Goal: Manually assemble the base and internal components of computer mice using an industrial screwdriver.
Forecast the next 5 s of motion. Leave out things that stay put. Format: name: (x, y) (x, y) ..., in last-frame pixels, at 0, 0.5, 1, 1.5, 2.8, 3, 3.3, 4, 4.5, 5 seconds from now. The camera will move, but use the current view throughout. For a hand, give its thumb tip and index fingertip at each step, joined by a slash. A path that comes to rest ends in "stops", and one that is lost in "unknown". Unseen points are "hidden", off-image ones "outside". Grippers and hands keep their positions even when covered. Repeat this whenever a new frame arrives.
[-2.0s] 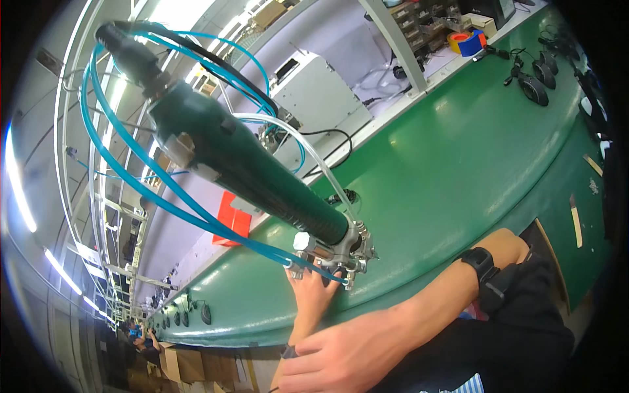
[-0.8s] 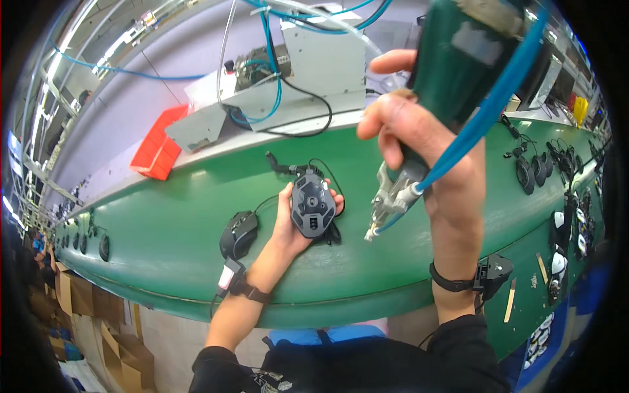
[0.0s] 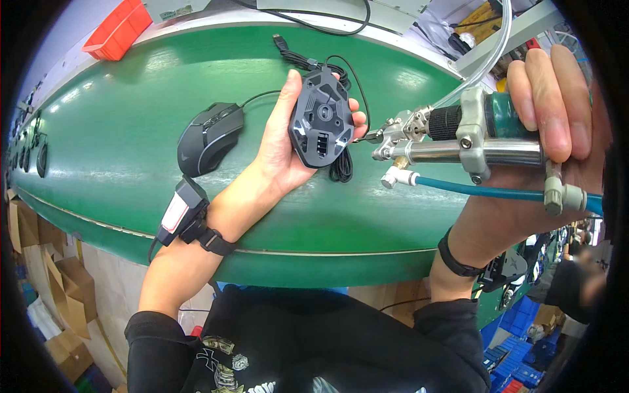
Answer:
green industrial screwdriver: (511, 118) (502, 110) (487, 111) (572, 161) (519, 94) (514, 92) (495, 85) (509, 87) (506, 94) (507, 96)
black wired mouse: (321, 118) (324, 119) (325, 122) (331, 126) (330, 131) (330, 134) (330, 137) (341, 177) (344, 182) (343, 185)
left hand: (290, 72)/(339, 82) (299, 71)/(348, 80) (299, 75)/(348, 83) (311, 78)/(349, 85) (316, 83)/(357, 93) (317, 84)/(357, 93) (316, 85)/(361, 98) (360, 122)/(365, 108) (372, 139)/(371, 133) (372, 139)/(374, 143)

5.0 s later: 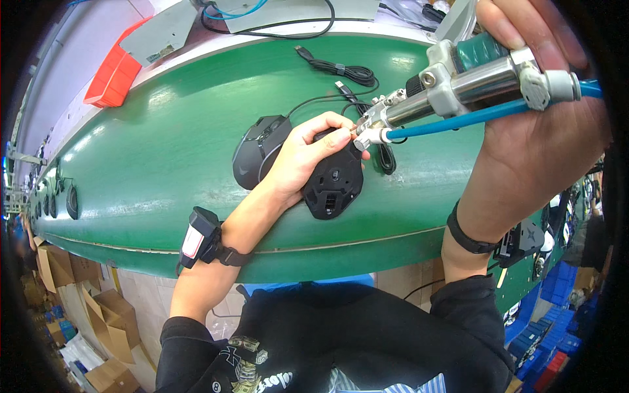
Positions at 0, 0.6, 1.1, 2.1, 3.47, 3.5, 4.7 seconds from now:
green industrial screwdriver: (484, 55) (479, 57) (518, 76) (480, 80) (555, 97) (551, 96) (533, 180)
black wired mouse: (333, 179) (336, 179) (337, 170) (343, 177) (357, 197) (355, 198) (324, 181)
left hand: (350, 132)/(356, 135) (351, 133)/(351, 135) (332, 108)/(351, 102) (334, 113)/(361, 132) (358, 128)/(393, 155) (359, 128)/(392, 157) (315, 106)/(356, 120)

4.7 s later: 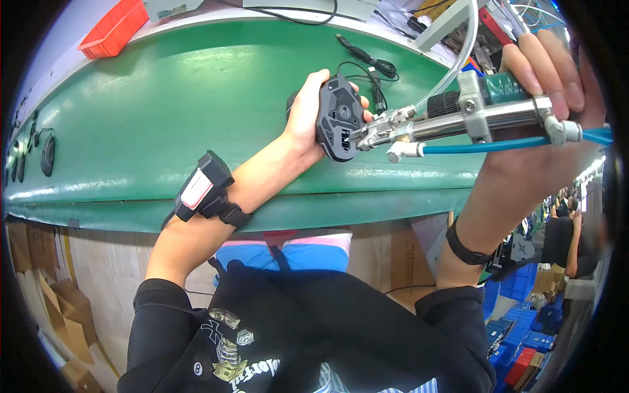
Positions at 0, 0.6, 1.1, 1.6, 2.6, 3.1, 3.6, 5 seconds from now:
green industrial screwdriver: (503, 92) (478, 101) (573, 155) (496, 72) (363, 59) (367, 55) (410, 36) (433, 51)
black wired mouse: (339, 118) (342, 118) (406, 150) (427, 142) stops
black wired mouse: (310, 92) (310, 92) (310, 92) (335, 76) (337, 99) (336, 98) (327, 94) (300, 85)
left hand: (322, 70)/(355, 87) (331, 72)/(362, 91) (404, 108)/(375, 89) (325, 82)/(318, 64) (297, 70)/(337, 83) (296, 65)/(336, 84) (296, 68)/(332, 85) (282, 58)/(312, 60)

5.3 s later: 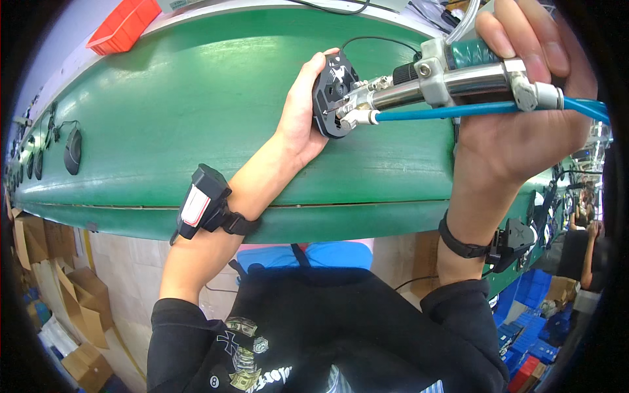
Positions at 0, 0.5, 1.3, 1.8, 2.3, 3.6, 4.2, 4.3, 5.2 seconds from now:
green industrial screwdriver: (472, 57) (504, 60) (500, 88) (480, 93) (592, 148) (572, 138) stops
black wired mouse: (469, 160) (469, 160) (469, 160) (469, 160) (469, 160) (464, 152) (453, 140) (452, 138) (491, 116)
black wired mouse: (335, 94) (335, 97) (343, 98) (340, 102) (350, 92) (396, 162) (407, 154) (412, 154) (472, 117)
left hand: (316, 56)/(348, 58) (315, 59)/(346, 58) (325, 56)/(358, 59) (323, 61)/(356, 63) (334, 60)/(338, 46) (375, 173)/(387, 132) (390, 169)/(409, 136) (394, 171)/(409, 137) (406, 172)/(415, 156)

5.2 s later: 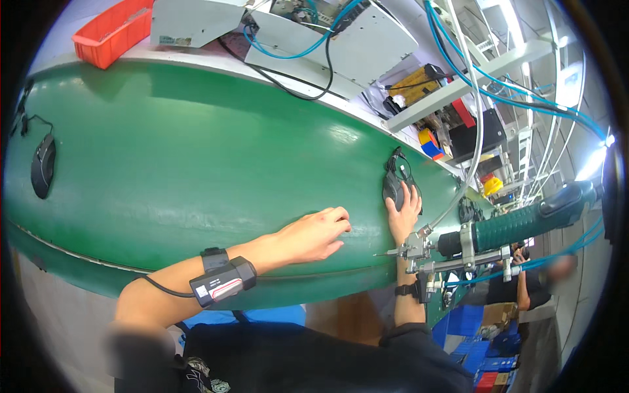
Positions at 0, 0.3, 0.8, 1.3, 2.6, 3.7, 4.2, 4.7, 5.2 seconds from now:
black wired mouse: (411, 189) (396, 178) (414, 195) stops
black wired mouse: (43, 166) (43, 166) (43, 166) (43, 166) (43, 166) (43, 166) (100, 149) (306, 209) (302, 198)
left hand: (338, 244)/(346, 231) (330, 246)/(336, 231) (342, 308)/(344, 300) (336, 312)/(335, 305) (344, 312)/(356, 301) (146, 189)/(132, 151) (104, 151)/(96, 129) (275, 219)/(292, 193) (274, 200)/(287, 174)
right hand: (385, 201)/(403, 184) (381, 201)/(400, 184) (364, 184)/(364, 180) (322, 168)/(326, 171) (329, 173)/(328, 168) (321, 151)/(315, 152) (333, 164)/(332, 156) (401, 150)/(391, 152) (437, 384)/(447, 375)

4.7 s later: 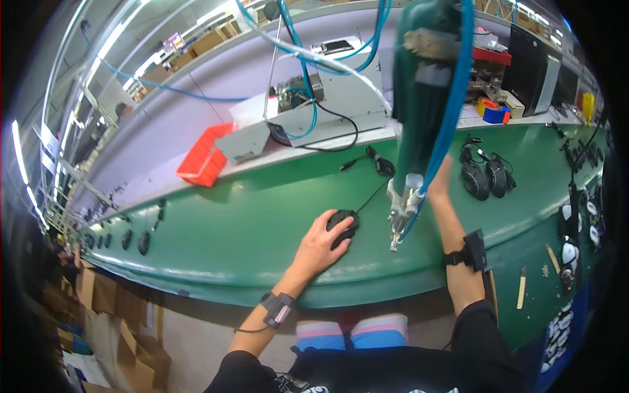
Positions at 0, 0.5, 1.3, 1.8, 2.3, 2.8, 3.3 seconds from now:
green industrial screwdriver: (423, 108) (423, 108) (423, 108) (412, 124) (366, 108) (364, 131) (360, 153)
black wired mouse: (343, 226) (336, 218) (328, 219) (332, 218) (345, 187) (337, 189) (336, 190)
left hand: (346, 242)/(349, 219) (341, 229)/(342, 208) (334, 230)/(334, 209) (337, 229)/(338, 208) (331, 174)/(352, 170) (317, 175)/(346, 171) (316, 174)/(343, 173)
right hand: (422, 143)/(419, 149) (394, 375)/(404, 366) (289, 349)/(321, 346) (433, 125)/(421, 80) (338, 98)/(326, 73) (365, 102)/(358, 87) (374, 96)/(354, 89)

